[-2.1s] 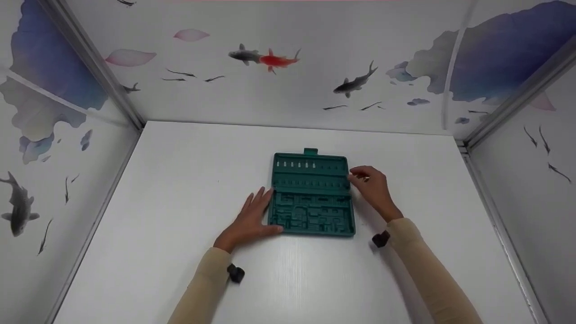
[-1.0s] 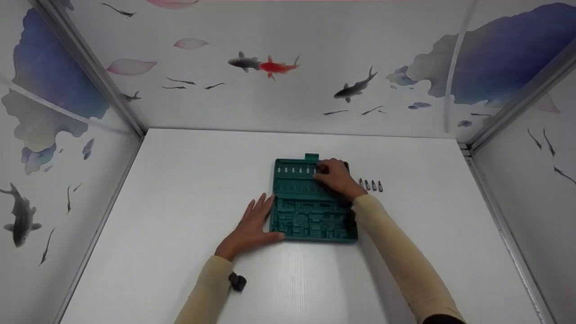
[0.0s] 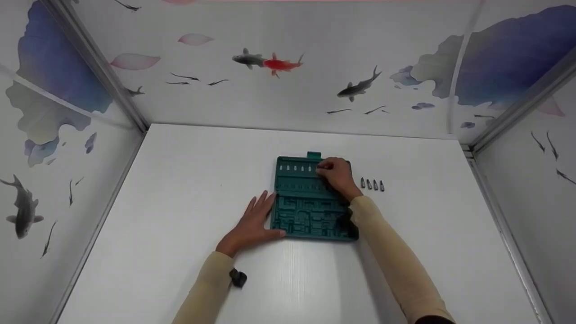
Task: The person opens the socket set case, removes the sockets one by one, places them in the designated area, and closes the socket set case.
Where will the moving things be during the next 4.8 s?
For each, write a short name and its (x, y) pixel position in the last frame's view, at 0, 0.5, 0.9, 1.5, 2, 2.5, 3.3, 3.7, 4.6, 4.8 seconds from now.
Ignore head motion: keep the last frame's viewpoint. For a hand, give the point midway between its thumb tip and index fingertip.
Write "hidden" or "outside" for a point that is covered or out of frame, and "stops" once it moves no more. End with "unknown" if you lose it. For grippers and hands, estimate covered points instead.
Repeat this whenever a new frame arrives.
small silver bit socket: (318, 168) (335, 162) (366, 175) (390, 188) (388, 186) (386, 186) stops
right hand: (322, 169) (339, 164) (370, 176) (393, 189) (391, 189) (389, 189) (370, 180) (341, 177) (316, 169) (314, 169)

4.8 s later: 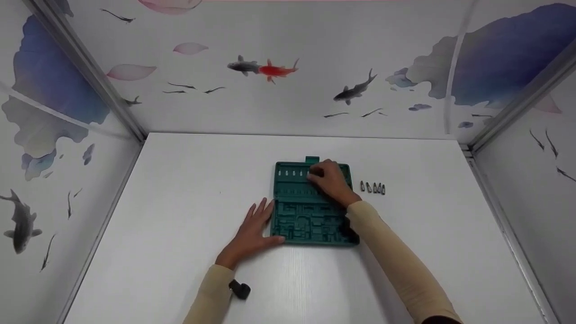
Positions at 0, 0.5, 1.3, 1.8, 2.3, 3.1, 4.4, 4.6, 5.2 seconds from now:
small silver bit socket: (309, 174) (308, 173) (309, 173) (325, 163) (351, 173) (391, 184) (390, 192) stops
right hand: (313, 173) (312, 174) (314, 173) (329, 165) (352, 175) (393, 187) (389, 185) (375, 184) (331, 185)

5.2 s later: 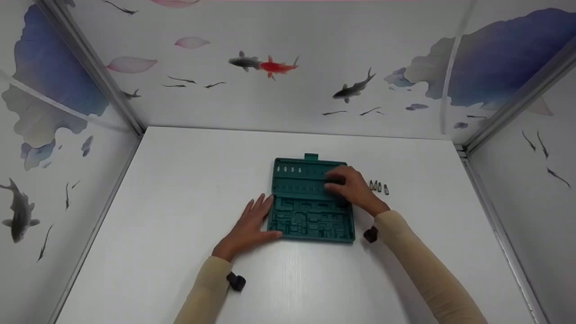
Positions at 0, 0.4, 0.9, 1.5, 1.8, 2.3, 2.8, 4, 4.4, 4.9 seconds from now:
small silver bit socket: (300, 170) (300, 170) (300, 170) (300, 170) (300, 170) (300, 170) (299, 169) (326, 170) (354, 185) (388, 189)
right hand: (329, 181) (314, 176) (306, 173) (303, 173) (304, 172) (305, 171) (306, 171) (329, 173) (355, 187) (388, 191)

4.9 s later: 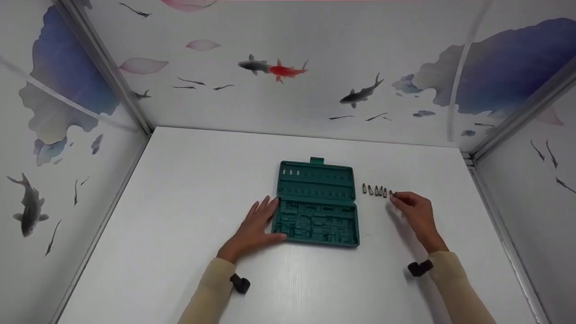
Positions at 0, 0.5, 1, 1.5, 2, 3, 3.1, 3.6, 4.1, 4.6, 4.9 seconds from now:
right hand: (393, 197) (400, 198) (398, 199) (397, 198) (389, 194) (339, 191) (336, 191) (323, 183) (309, 174) (303, 172) (303, 173)

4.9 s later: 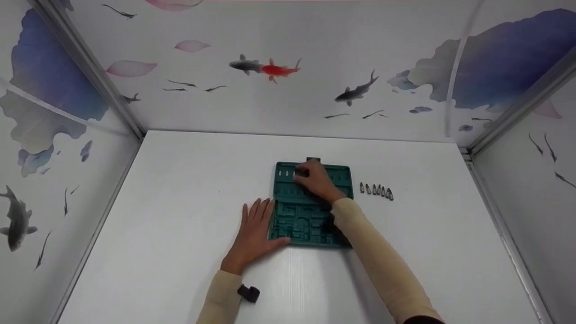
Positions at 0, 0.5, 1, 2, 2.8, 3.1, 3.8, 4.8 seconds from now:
small silver bit socket: (294, 174) (294, 174) (295, 173) (325, 173) (382, 185) (398, 187) (396, 193) (395, 194)
right hand: (299, 173) (299, 174) (299, 174) (329, 175) (385, 185) (399, 187) (399, 193) (391, 189)

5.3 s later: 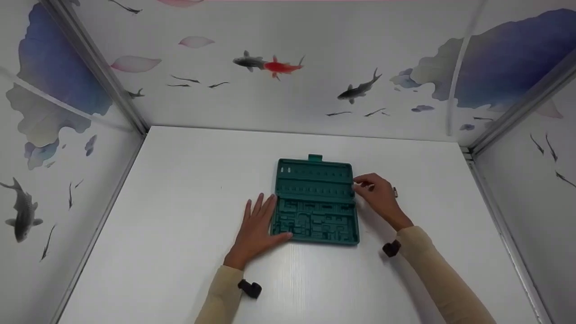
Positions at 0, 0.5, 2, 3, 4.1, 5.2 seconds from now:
small silver bit socket: (289, 170) (289, 170) (289, 168) (289, 168) (330, 168) (397, 192)
right hand: (357, 184) (332, 180) (293, 171) (294, 171) (334, 172) (397, 195)

